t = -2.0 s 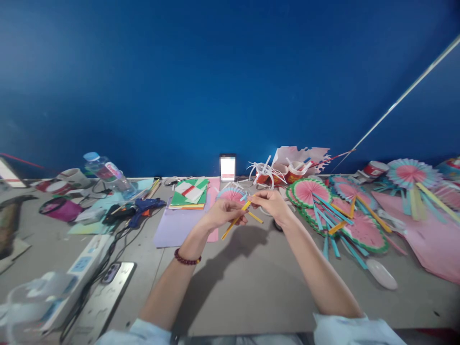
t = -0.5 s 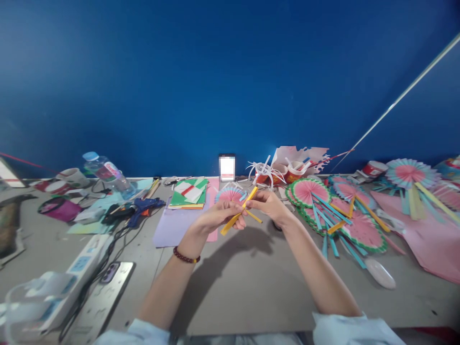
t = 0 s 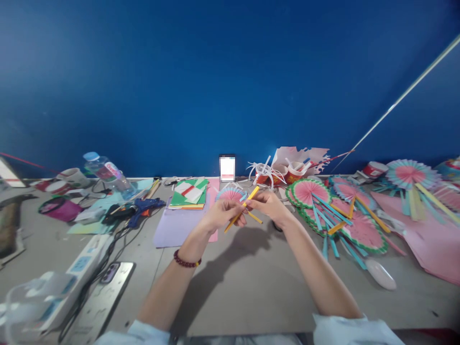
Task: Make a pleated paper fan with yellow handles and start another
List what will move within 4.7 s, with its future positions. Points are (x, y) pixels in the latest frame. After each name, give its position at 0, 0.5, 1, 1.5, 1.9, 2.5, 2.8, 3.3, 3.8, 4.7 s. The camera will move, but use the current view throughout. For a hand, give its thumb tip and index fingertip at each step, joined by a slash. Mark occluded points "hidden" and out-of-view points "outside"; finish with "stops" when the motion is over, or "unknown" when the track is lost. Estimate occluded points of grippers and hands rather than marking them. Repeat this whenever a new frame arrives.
folded yellow paper strip: (242, 209) (250, 201) (250, 200) (255, 194) (255, 195) (253, 195) (255, 195) (250, 194) (245, 203) (236, 197)
left hand: (248, 206)/(246, 215) (251, 208)/(249, 213) (250, 206)/(249, 212) (251, 208)/(250, 202) (245, 200)/(245, 202) (244, 200)/(243, 200) (245, 201)/(244, 198) (238, 200)/(240, 196) (239, 205)/(241, 201) (235, 195)/(234, 197)
right hand: (245, 201)/(245, 206) (253, 191)/(255, 199) (252, 191)/(256, 200) (256, 187)/(258, 195) (249, 198)/(248, 196) (246, 201)/(245, 196) (248, 199)/(248, 197) (253, 194)/(253, 184) (247, 202)/(243, 204) (240, 201)/(239, 201)

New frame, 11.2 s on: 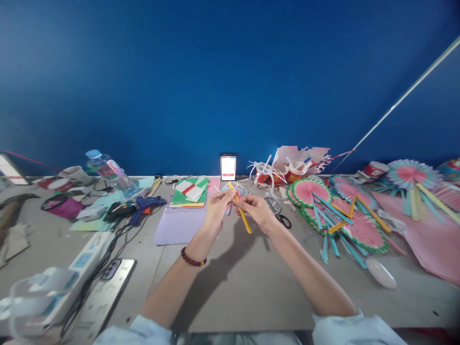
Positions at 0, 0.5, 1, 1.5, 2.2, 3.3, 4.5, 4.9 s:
folded yellow paper strip: (239, 207) (239, 210) (238, 212) (233, 206) (229, 203) (243, 217) (238, 218) (238, 215)
left hand: (236, 191)/(237, 195) (233, 189)/(235, 197) (230, 187)/(230, 189) (223, 184)/(222, 186) (215, 180)/(216, 183) (238, 191)/(240, 198) (247, 200)/(242, 202) (243, 198)/(239, 199)
right hand: (235, 203)/(238, 208) (233, 204)/(237, 209) (232, 206)/(236, 211) (230, 210)/(232, 212) (230, 211)/(233, 212) (248, 196)/(242, 193) (258, 198)/(256, 198) (269, 211)/(268, 212)

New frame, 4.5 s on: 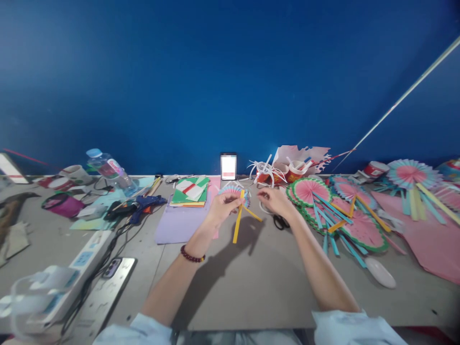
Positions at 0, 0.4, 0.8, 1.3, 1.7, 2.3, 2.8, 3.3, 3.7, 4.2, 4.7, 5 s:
folded yellow paper strip: (239, 217) (238, 214) (239, 211) (231, 205) (230, 198) (232, 198) (236, 199) (233, 207) (227, 208) (239, 199) (234, 185) (226, 185)
roll of tape: hidden (268, 202) (264, 194) (242, 188) (241, 186) (242, 189) (244, 194) (246, 197) (248, 196) (256, 193) (259, 195) (255, 204)
left hand: (247, 200)/(243, 201) (244, 197)/(239, 198) (243, 197)/(239, 197) (235, 188)/(234, 183) (233, 188)/(235, 184) (233, 191)/(238, 185) (239, 194)/(241, 192) (241, 194)/(240, 191) (238, 192)/(236, 186) (241, 199)/(239, 200) (237, 190)/(236, 190) (231, 185)/(230, 189)
right hand: (259, 198)/(256, 197) (269, 211)/(268, 211) (264, 197)/(264, 200) (247, 200)/(246, 201) (246, 199)/(245, 198) (244, 200)/(244, 199) (247, 199)/(244, 191) (245, 195)/(247, 193) (251, 188)/(254, 186) (252, 189)/(259, 182) (258, 183)/(266, 180) (249, 187)/(255, 185)

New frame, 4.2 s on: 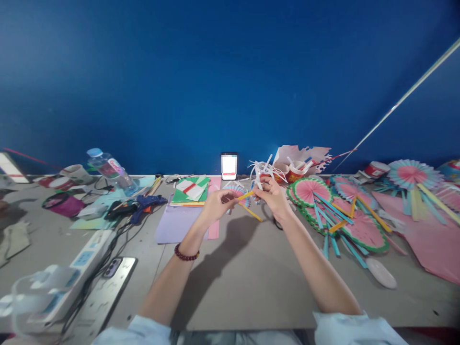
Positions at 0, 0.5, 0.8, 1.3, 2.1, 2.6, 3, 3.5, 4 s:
folded yellow paper strip: (240, 198) (235, 185) (227, 185) (224, 184) (226, 185) (223, 185) (227, 187) stops
roll of tape: (257, 193) (260, 195) (256, 204) (253, 207) stops
left hand: (242, 199)/(239, 199) (238, 189)/(236, 190) (232, 185)/(231, 188) (232, 185)/(229, 189) (234, 187)/(231, 191) (232, 186)/(229, 190) (236, 189)/(233, 192) stops
right hand: (253, 189)/(260, 182) (259, 183)/(267, 180) (250, 187)/(256, 185) (245, 195)/(248, 197) (243, 196)/(247, 199) (246, 195)/(248, 198) stops

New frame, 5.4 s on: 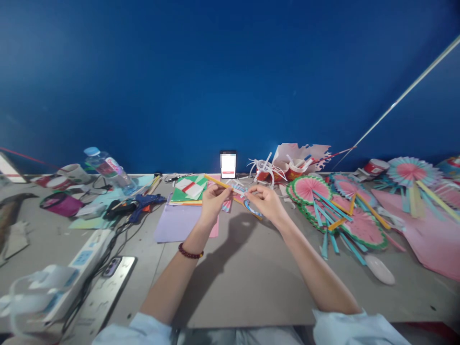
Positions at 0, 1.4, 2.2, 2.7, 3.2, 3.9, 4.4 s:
roll of tape: (254, 206) (254, 205) (252, 204) (251, 204) (251, 203) (247, 199) (248, 198)

